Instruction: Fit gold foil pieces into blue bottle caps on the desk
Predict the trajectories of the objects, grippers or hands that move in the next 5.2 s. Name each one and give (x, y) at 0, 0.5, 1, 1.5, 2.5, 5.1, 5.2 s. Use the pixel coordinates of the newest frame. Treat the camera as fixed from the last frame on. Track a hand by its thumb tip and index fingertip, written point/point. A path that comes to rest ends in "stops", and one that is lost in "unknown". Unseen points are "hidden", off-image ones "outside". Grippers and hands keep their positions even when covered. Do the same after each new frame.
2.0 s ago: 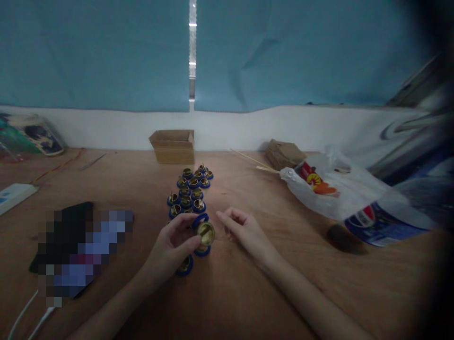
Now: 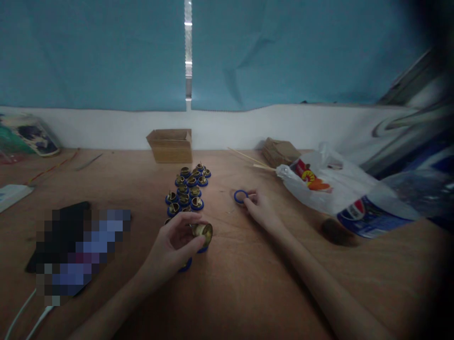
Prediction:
gold metal cap piece: (204, 232) (200, 230) (198, 232) (208, 230) (249, 204) stops
left hand: (205, 236)/(202, 221) (203, 238)/(199, 213) (202, 243)/(197, 209) (202, 242)/(202, 212) (206, 245)/(209, 230) unknown
right hand: (244, 198)/(244, 194) (242, 195)/(243, 191) (205, 230)/(203, 224) (213, 219)/(206, 222) (260, 196)/(259, 196) (218, 250)/(206, 251) (218, 251)/(206, 252)

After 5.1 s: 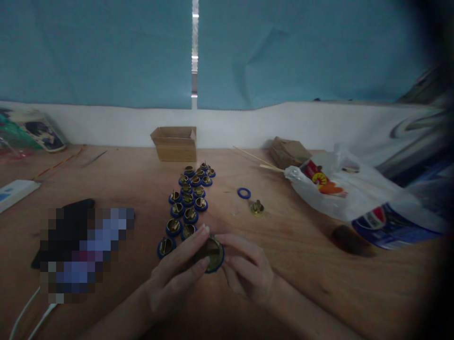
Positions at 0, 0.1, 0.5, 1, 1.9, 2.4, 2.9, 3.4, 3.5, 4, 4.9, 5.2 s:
blue plastic ring: (214, 256) (213, 255) (213, 248) (211, 244) (209, 241) (211, 238) (207, 238) (208, 235) (209, 235) (207, 231) hidden hidden
gold metal cap piece: (211, 253) (210, 253) (213, 241) (211, 237) (209, 235) (209, 233) (207, 232) (207, 231) (208, 231) (209, 224) (211, 226) (209, 236)
right hand: (224, 256)/(212, 259) (224, 258)/(212, 260) (226, 252)/(218, 243) (224, 249)/(219, 237) (222, 244)/(215, 240) (220, 241)/(215, 236) (214, 243)/(213, 235) (213, 243)/(215, 230) (213, 242)/(217, 232) (217, 228)/(216, 230) (221, 244)/(217, 238) (214, 252)/(209, 249)

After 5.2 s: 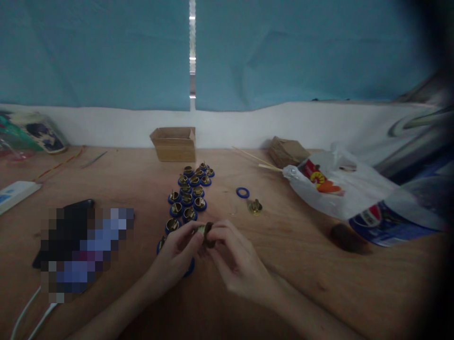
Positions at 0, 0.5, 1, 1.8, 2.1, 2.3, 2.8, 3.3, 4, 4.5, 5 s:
blue plastic ring: hidden hidden hidden (208, 241) (208, 241) (208, 241) (219, 221) (242, 191) stops
gold metal cap piece: (207, 234) (205, 242) (203, 246) (193, 238) (200, 243) (199, 240) (196, 232) (207, 238) (206, 236) (270, 224) (271, 222)
left hand: (204, 231)/(212, 235) (201, 230)/(200, 252) (201, 231)/(200, 258) (187, 219)/(197, 253) (192, 225)/(201, 255) (191, 222)/(203, 251) (188, 218)/(205, 226) (209, 240)/(212, 239) (207, 245)/(210, 227) (208, 247)/(213, 241) (194, 231)/(198, 228)
right hand: (212, 250)/(207, 247) (209, 255)/(212, 257) (209, 254)/(214, 263) (237, 209)/(245, 233) (233, 209)/(234, 214) (230, 209)/(230, 210) (227, 216)/(223, 219) (247, 184)/(254, 195) (213, 234)/(214, 244) (266, 216)/(272, 229) (241, 212)/(239, 217)

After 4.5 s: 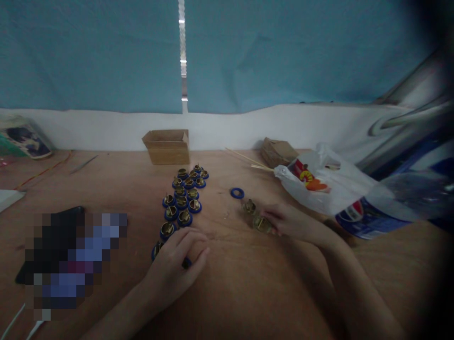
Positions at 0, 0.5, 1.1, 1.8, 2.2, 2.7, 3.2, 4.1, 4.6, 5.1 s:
blue plastic ring: hidden (184, 236) (186, 235) (200, 234) (203, 234) (205, 240) stops
gold metal cap piece: hidden (183, 237) (184, 233) (202, 243) (204, 241) (206, 246) (209, 248) (205, 236) stops
left hand: (203, 249)/(207, 243) (188, 234)/(193, 231) (189, 234)/(187, 229) (205, 253)/(205, 223) (207, 253)/(208, 224) (208, 254)/(211, 231) (209, 257)/(210, 230) (194, 246)/(198, 240) (197, 242)/(198, 238) (198, 241)/(198, 237)
right hand: (259, 216)/(265, 228) (234, 213)/(233, 218) (211, 235)/(215, 247) (209, 243)/(203, 231) (217, 241)/(210, 230) (219, 242)/(213, 237) (220, 244)/(215, 241) (213, 245)/(212, 237) (218, 244)/(215, 240) (212, 243)/(215, 235)

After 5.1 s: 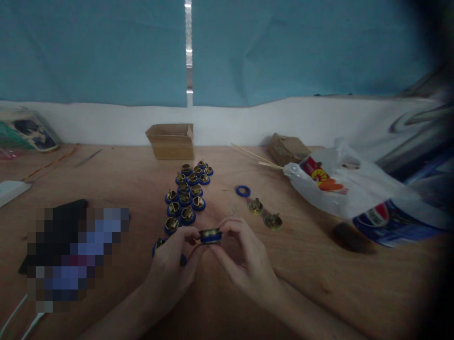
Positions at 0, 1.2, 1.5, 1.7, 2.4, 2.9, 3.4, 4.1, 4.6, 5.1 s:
blue plastic ring: (211, 238) (211, 243) (210, 243) (208, 241) (197, 231) (201, 230) (204, 229) stops
gold metal cap piece: (210, 233) (208, 236) (210, 236) (207, 232) (216, 208) (202, 225) (199, 235) (203, 243) (208, 249) (203, 238)
left hand: (201, 240)/(201, 237) (201, 249)/(200, 254) (199, 246)/(199, 250) (199, 243)/(200, 247) (201, 238)/(190, 237) (194, 230)/(207, 232) (197, 230)/(206, 242) (207, 239)/(204, 258) (209, 247)/(214, 265) (205, 238)/(206, 256)
right hand: (216, 243)/(220, 235) (215, 243)/(218, 246) (210, 242)/(218, 246) (210, 237)/(215, 241) (228, 220)/(222, 204) (219, 274)/(200, 242) (225, 266)/(205, 256) (213, 262)/(214, 269) (215, 265)/(219, 279) (235, 222)/(232, 229)

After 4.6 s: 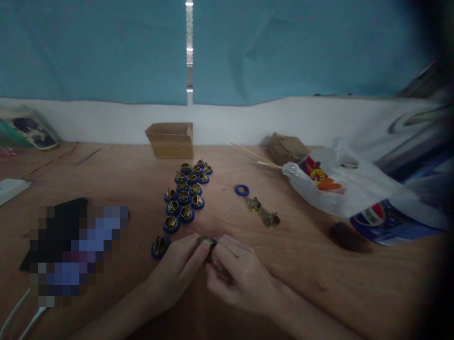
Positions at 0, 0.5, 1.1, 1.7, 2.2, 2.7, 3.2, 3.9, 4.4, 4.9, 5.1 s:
blue plastic ring: (213, 240) (213, 240) (213, 240) (213, 240) (204, 234) (224, 218) (243, 186) (242, 189) stops
gold metal cap piece: (206, 246) (202, 236) (205, 239) (216, 244) (253, 225) stops
gold cap with blue rim: (182, 268) (182, 268) hidden hidden hidden hidden (174, 275) (191, 263) (198, 247) (200, 240) (203, 236)
left hand: (208, 245)/(212, 262) (204, 236)/(204, 254) (208, 248)/(207, 240) (211, 253)/(212, 235) (196, 236)/(202, 224) (203, 243)/(206, 227) (177, 285)/(178, 251) (197, 274)/(203, 257) (199, 257)/(207, 239) (199, 243)/(208, 228) (203, 249)/(210, 222)
right hand: (213, 263)/(217, 276) (233, 221)/(230, 228) (224, 222)/(223, 226) (225, 234)/(223, 240) (247, 218)/(249, 217) (232, 217)/(230, 212) (249, 182)/(251, 187) (209, 244)/(217, 256) (210, 236)/(217, 251) (207, 241)/(208, 231) (210, 237)/(207, 229)

